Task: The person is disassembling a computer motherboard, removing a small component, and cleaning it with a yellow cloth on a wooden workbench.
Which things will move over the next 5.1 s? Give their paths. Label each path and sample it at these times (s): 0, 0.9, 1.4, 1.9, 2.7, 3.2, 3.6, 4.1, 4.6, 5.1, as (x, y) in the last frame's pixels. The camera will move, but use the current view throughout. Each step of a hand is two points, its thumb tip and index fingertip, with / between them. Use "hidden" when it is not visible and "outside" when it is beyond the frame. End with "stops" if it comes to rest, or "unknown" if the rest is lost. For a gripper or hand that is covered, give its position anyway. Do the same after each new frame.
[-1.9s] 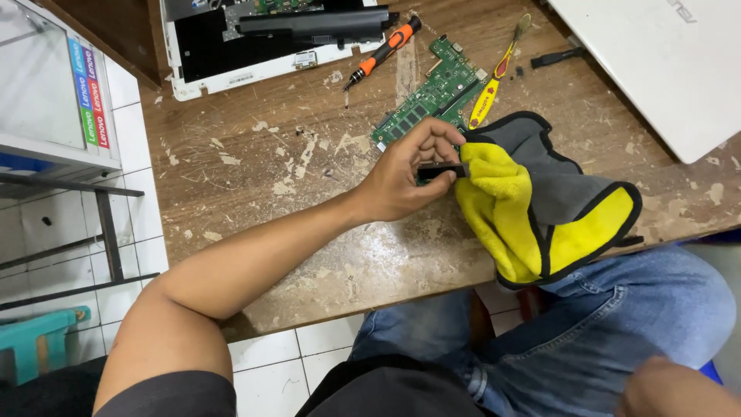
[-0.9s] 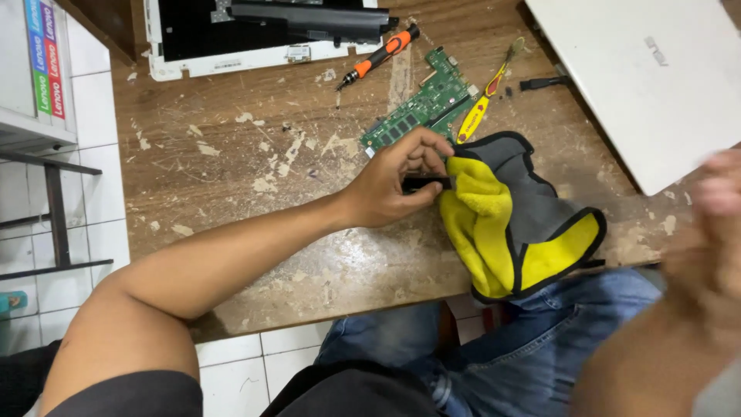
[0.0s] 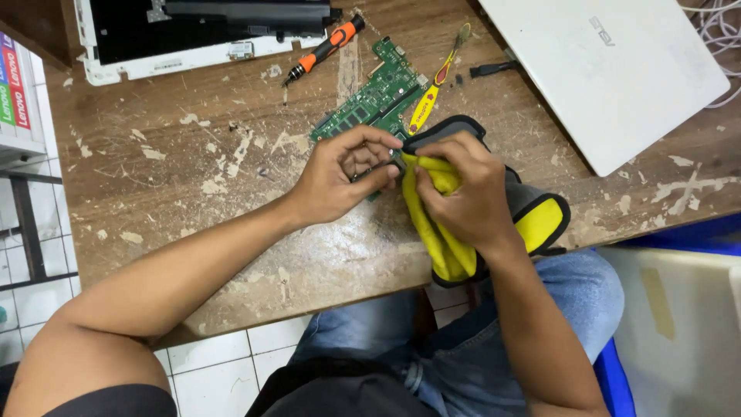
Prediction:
small black and silver component: (377, 169) (400, 173) (404, 173) (400, 173) (395, 172) (396, 170) (398, 167) (398, 163) (397, 162) (405, 158)
yellow and grey cloth: (469, 206) (482, 204) (482, 206) (485, 204) stops
left hand: (398, 168)/(400, 141) (416, 173)/(423, 155) (423, 175)/(427, 155) (419, 173)/(414, 143) (415, 171)/(406, 143) (415, 168)/(408, 146) (417, 170)/(413, 148) (416, 168)/(417, 147) (400, 164)/(411, 137) (402, 164)/(418, 135)
right hand: (415, 166)/(415, 151) (439, 167)/(437, 154) (441, 165)/(440, 157) (429, 172)/(434, 171) (430, 171)/(432, 165) (436, 164)/(439, 161) (432, 169)/(431, 165) (430, 168)/(430, 166) (427, 171)/(429, 157) (437, 156)/(444, 140)

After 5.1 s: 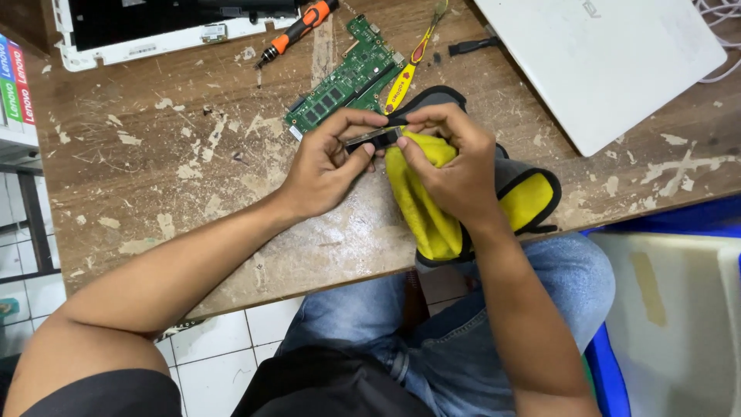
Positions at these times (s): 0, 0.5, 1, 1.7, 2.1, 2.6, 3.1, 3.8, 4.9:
small black and silver component: (373, 139) (373, 126) (389, 137) (388, 152) (384, 157) (378, 153) (378, 158) (376, 160) (381, 165)
left hand: (370, 145)/(385, 114) (365, 134)/(374, 106) (374, 169)/(397, 113) (389, 187)/(395, 137) (388, 203)/(391, 117) (385, 198)/(385, 119) (388, 201)/(384, 124) (384, 202)/(375, 133) (385, 213)/(385, 136)
right hand: (401, 135)/(407, 117) (397, 155)/(400, 146) (407, 139)/(408, 128) (408, 141)/(406, 134) (399, 153)/(397, 146) (387, 169)/(382, 167) (385, 167)/(381, 165) (384, 173)/(381, 173) (392, 163)/(389, 158)

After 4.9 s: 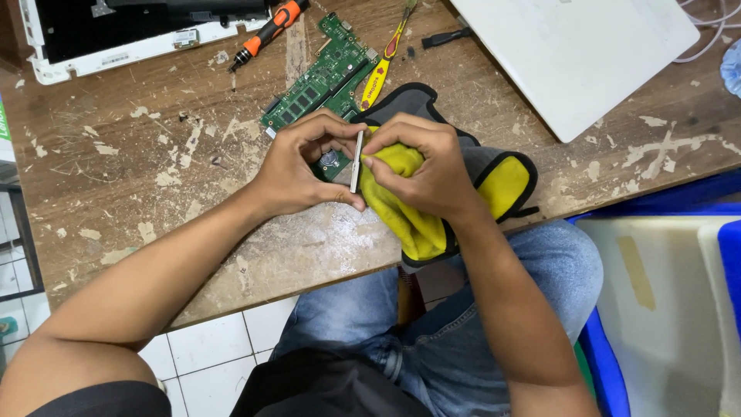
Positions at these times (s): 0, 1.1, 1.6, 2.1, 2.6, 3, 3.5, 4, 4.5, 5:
small black and silver component: (357, 161) (360, 162) (355, 150) (359, 154) (360, 161) (359, 161) (359, 162) (358, 160) (353, 144) (350, 142)
left hand: (364, 209)/(360, 132) (364, 206)/(363, 138) (366, 195)/(362, 115) (363, 200)/(363, 124) (362, 206)/(364, 130) (362, 207)/(363, 132) (361, 209)/(365, 133) (362, 204)/(364, 127) (363, 188)/(359, 105) (362, 188)/(355, 106)
right hand: (366, 158)/(362, 153) (372, 140)/(368, 139) (378, 133)/(376, 132) (372, 149)/(375, 137) (372, 144)/(391, 137) (374, 142)/(403, 149) (372, 145)/(410, 160) (373, 140)/(411, 158) (376, 142)/(376, 130) (371, 142)/(371, 136)

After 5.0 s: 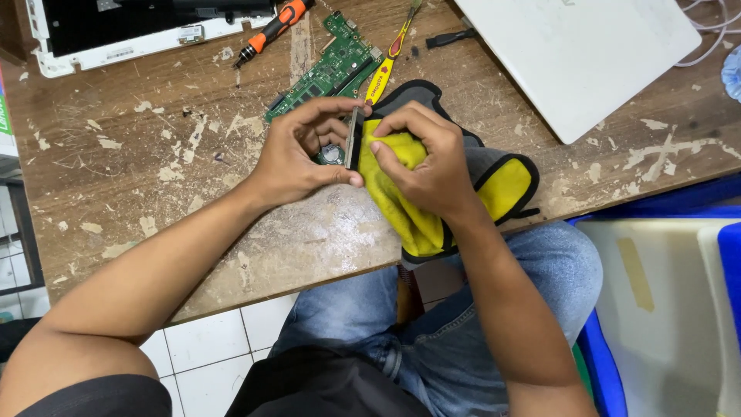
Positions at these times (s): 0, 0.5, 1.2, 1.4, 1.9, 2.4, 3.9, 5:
small black and silver component: (353, 139) (356, 140) (355, 145) (355, 146) (358, 151) (361, 158) (358, 156) (361, 162)
left hand: (364, 186)/(358, 104) (362, 181)/(357, 108) (365, 189)/(358, 113) (364, 189)/(358, 115) (368, 195)/(361, 121) (369, 202)/(363, 132) (362, 202)/(366, 126) (367, 207)/(369, 136)
right hand: (373, 139)/(374, 134) (362, 158)/(359, 154) (362, 164)/(359, 161) (363, 155)/(360, 153) (366, 150)/(363, 147) (370, 146)/(367, 144) (371, 140)/(372, 137) (370, 139)/(370, 137)

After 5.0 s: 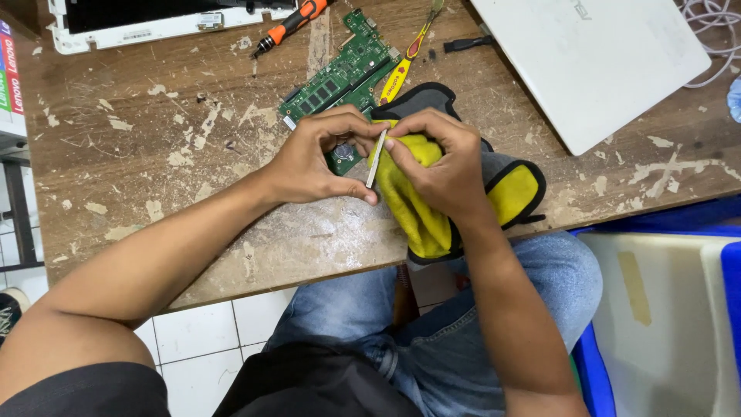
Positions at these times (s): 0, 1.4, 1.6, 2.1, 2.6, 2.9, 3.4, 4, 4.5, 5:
small black and silver component: (376, 159) (377, 154) (376, 151) (372, 136) (374, 144) (375, 142) (374, 139) stops
left hand: (379, 203)/(386, 133) (378, 199)/(384, 128) (376, 198)/(382, 125) (378, 183)/(379, 98) (378, 187)/(378, 112) (378, 185)/(378, 111) stops
right hand: (387, 136)/(388, 134) (386, 138)/(388, 136) (381, 151)/(383, 147) (393, 145)/(395, 134) (383, 141)/(381, 137) (386, 138)/(387, 135) (380, 148)/(380, 145) (374, 162)/(374, 161) stops

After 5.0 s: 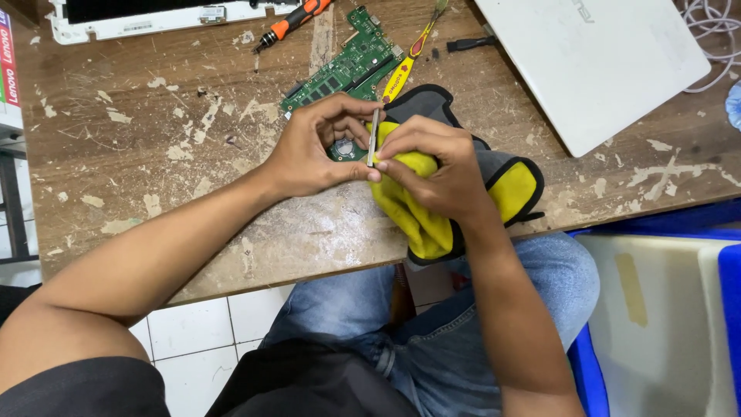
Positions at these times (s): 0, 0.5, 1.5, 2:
right hand: (374, 158)/(375, 159) (375, 159)/(376, 159) (380, 141)/(380, 137) (405, 123)/(406, 121)

